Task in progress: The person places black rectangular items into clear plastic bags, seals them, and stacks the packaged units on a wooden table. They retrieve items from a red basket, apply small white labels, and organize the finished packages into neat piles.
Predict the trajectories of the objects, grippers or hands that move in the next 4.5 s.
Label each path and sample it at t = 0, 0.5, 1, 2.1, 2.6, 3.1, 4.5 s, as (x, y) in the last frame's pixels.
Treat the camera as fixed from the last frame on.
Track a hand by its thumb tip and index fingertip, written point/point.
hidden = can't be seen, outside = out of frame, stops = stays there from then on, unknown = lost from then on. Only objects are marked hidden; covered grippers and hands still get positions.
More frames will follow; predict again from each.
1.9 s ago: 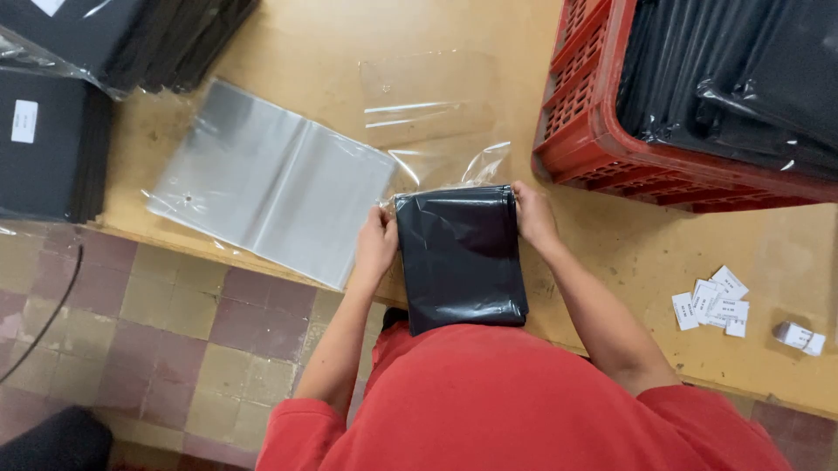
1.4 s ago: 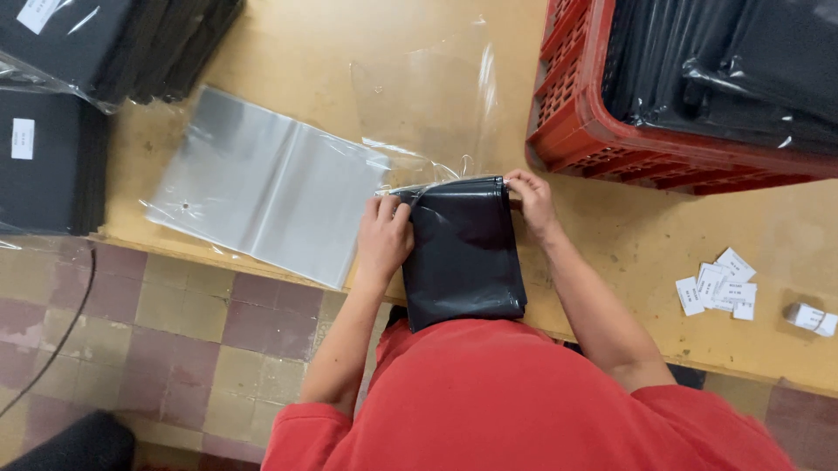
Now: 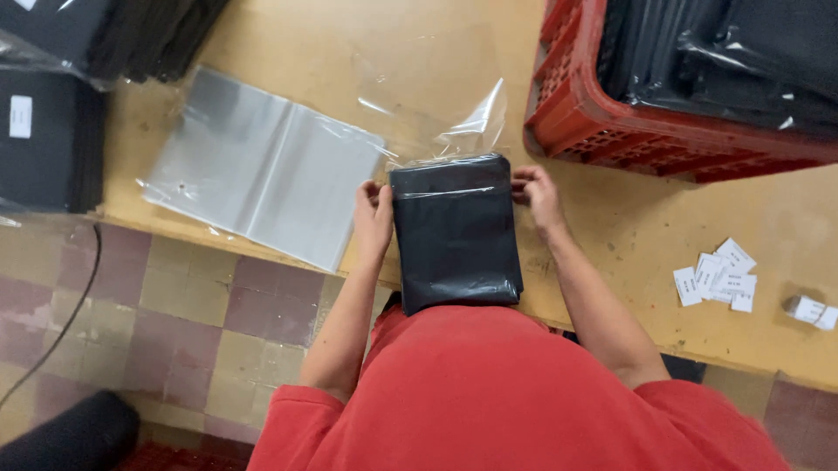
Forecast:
stack of folded black bags: (456, 233) (459, 234) (456, 232) (455, 242) (461, 245) (450, 161) (467, 159)
clear plastic bag: (432, 105) (429, 129) (423, 134) (445, 203) (457, 237) (449, 156) (471, 161)
left hand: (386, 186)/(376, 183) (415, 207)/(407, 203) (407, 201)/(399, 214) (428, 247)/(410, 244) (440, 318)/(413, 279) (420, 232)/(394, 223) (496, 228)/(489, 229)
right hand: (524, 187)/(515, 172) (483, 190)/(497, 176) (496, 157)/(507, 156) (472, 237)/(485, 226) (498, 294)/(505, 268) (483, 229)/(514, 176) (669, 276)/(702, 273)

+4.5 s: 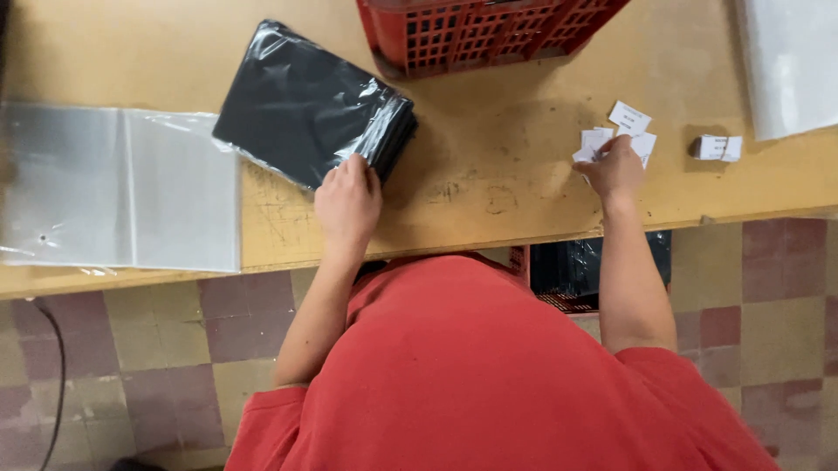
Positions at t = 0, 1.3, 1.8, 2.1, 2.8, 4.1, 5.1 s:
stack of folded black bags: (314, 109) (295, 118) (304, 119) (311, 128) (312, 123) (335, 191) (96, 257)
clear plastic bag: (314, 109) (288, 120) (314, 126) (311, 128) (319, 128) (337, 193) (95, 250)
small white label: (596, 144) (300, 127) (302, 132) (309, 134) (304, 126) (312, 184) (61, 305)
left hand: (371, 172)/(362, 175) (389, 187)/(378, 186) (376, 188)/(336, 131) (374, 233)/(327, 201) (338, 167)/(336, 180) (329, 263)/(320, 246) (2, 331)/(44, 297)
right hand: (577, 166)/(605, 152) (298, 123)/(283, 79) (420, 153)/(430, 114) (425, 186)/(427, 181) (432, 224)/(430, 211) (399, 170)/(397, 177) outside

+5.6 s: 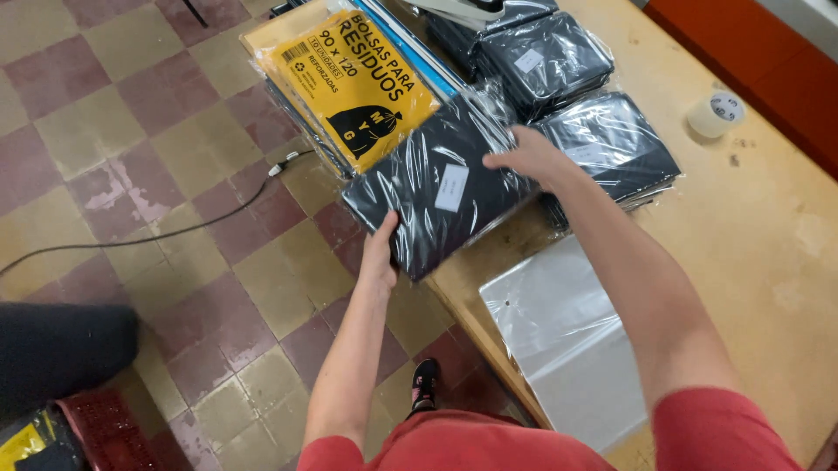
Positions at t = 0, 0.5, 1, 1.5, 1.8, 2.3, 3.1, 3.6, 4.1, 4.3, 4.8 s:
stack of folded black bags: (439, 183) (416, 182) (406, 160) stops
clear plastic bag: (439, 183) (417, 181) (407, 162) stops
small white label: (452, 187) (446, 165) (445, 163) (445, 163) (445, 163) (445, 163) hidden hidden hidden hidden hidden
stack of clear plastic bags: (574, 334) (574, 334) (569, 339) (621, 404) (694, 445) (710, 427) (767, 452) outside stops
left hand: (396, 205)/(391, 210) (396, 187)/(361, 206) (516, 336)/(486, 320) (581, 383)/(572, 384) (666, 401)/(643, 382) (708, 462)/(711, 434) outside outside outside outside outside
right hand: (478, 166)/(507, 134) (473, 145)/(478, 120) (617, 334)/(650, 323) (687, 420)/(691, 420) outside outside outside outside outside outside outside

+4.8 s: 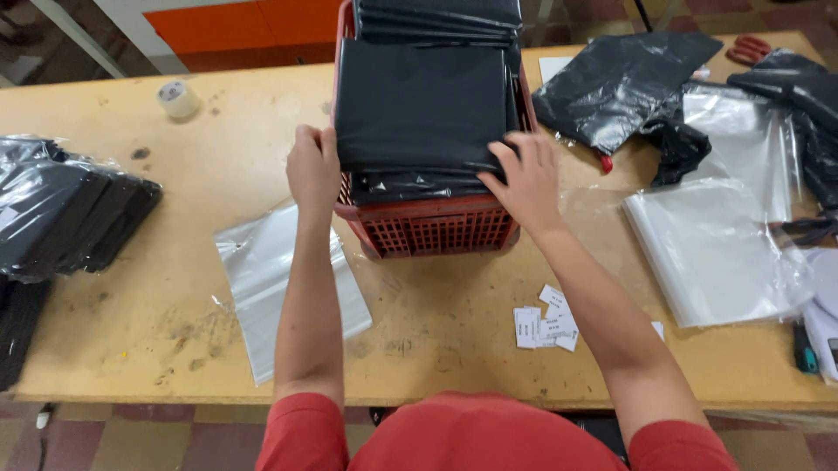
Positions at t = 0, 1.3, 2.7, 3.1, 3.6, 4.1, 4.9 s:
stack of folded black bags: (422, 107) (447, 118) (442, 350) (438, 340) stops
bunch of folded black bags: (439, 13) (439, 13) (439, 13) (439, 13) outside (456, 14) (443, 332)
left hand: (328, 129)/(323, 145) (387, 152)/(370, 160) (400, 365)/(385, 358) (347, 142)/(338, 158) (391, 4)/(373, 15) (397, 43)/(390, 48) (376, 369)/(372, 334)
right hand: (475, 171)/(494, 143) (501, 144)/(531, 124) (478, 364)/(492, 343) (509, 226)/(516, 227) (511, 30)/(528, 29) (536, 57)/(538, 67) (496, 357)/(510, 320)

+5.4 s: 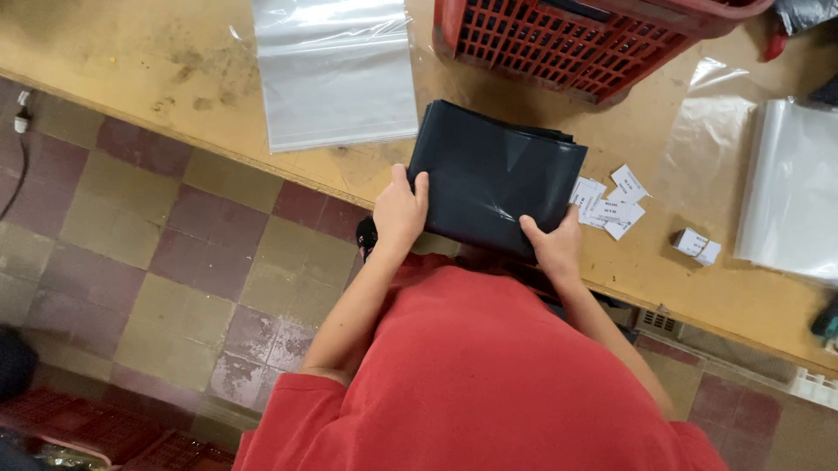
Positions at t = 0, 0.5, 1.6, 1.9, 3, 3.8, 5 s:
stack of folded black bags: (490, 191) (483, 181) (494, 196) (496, 187) (485, 207) (475, 199) (492, 207)
bunch of folded black bags: (495, 179) (482, 174) (494, 193) (495, 183) (490, 205) (478, 197) (497, 205)
left hand: (425, 175)/(410, 178) (478, 167)/(464, 124) (485, 145)/(453, 119) (516, 129)/(492, 95) (396, 126)/(397, 121) (394, 119)/(398, 120) (410, 118)/(408, 116)
right hand: (520, 218)/(553, 210) (463, 228)/(482, 153) (500, 179)/(489, 124) (515, 172)/(501, 123) (523, 202)/(512, 208) (508, 188)/(500, 200) (528, 205)/(518, 205)

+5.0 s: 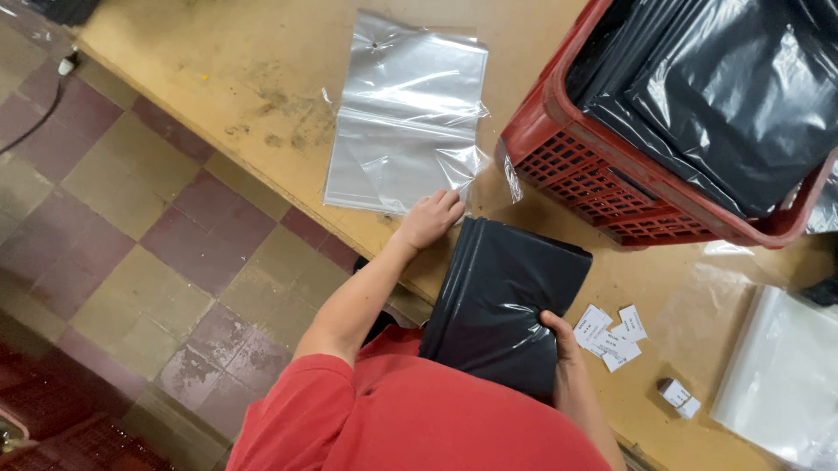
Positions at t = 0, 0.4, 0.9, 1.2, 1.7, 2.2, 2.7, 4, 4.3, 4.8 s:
stack of folded black bags: (504, 305) (489, 291) (494, 291) (478, 286) (478, 279) (477, 288) (471, 293) (453, 264) stops
bunch of folded black bags: (509, 305) (493, 291) (498, 291) (483, 286) (480, 281) (482, 292) (475, 298) (453, 270) stops
clear plastic bag: (426, 131) (420, 129) (421, 130) (424, 130) (421, 131) (415, 137) (425, 140) (435, 157) (426, 156) (422, 135)
left hand: (457, 212)/(456, 210) (447, 203)/(456, 190) (435, 209)/(444, 202) (441, 195)/(446, 194) (454, 203)/(454, 196) (471, 192)/(466, 195) (482, 187)/(480, 191) (500, 229)/(503, 227) (501, 224)/(504, 221) (396, 165)/(378, 179)
right hand: (539, 316)/(528, 310) (524, 292)/(518, 291) (528, 291)/(521, 291) (512, 274)/(507, 273) (505, 250)/(501, 256) (481, 232)/(500, 209) (474, 231)/(493, 195) (499, 223)/(520, 185) (503, 209)/(508, 206) (516, 183)/(519, 189)

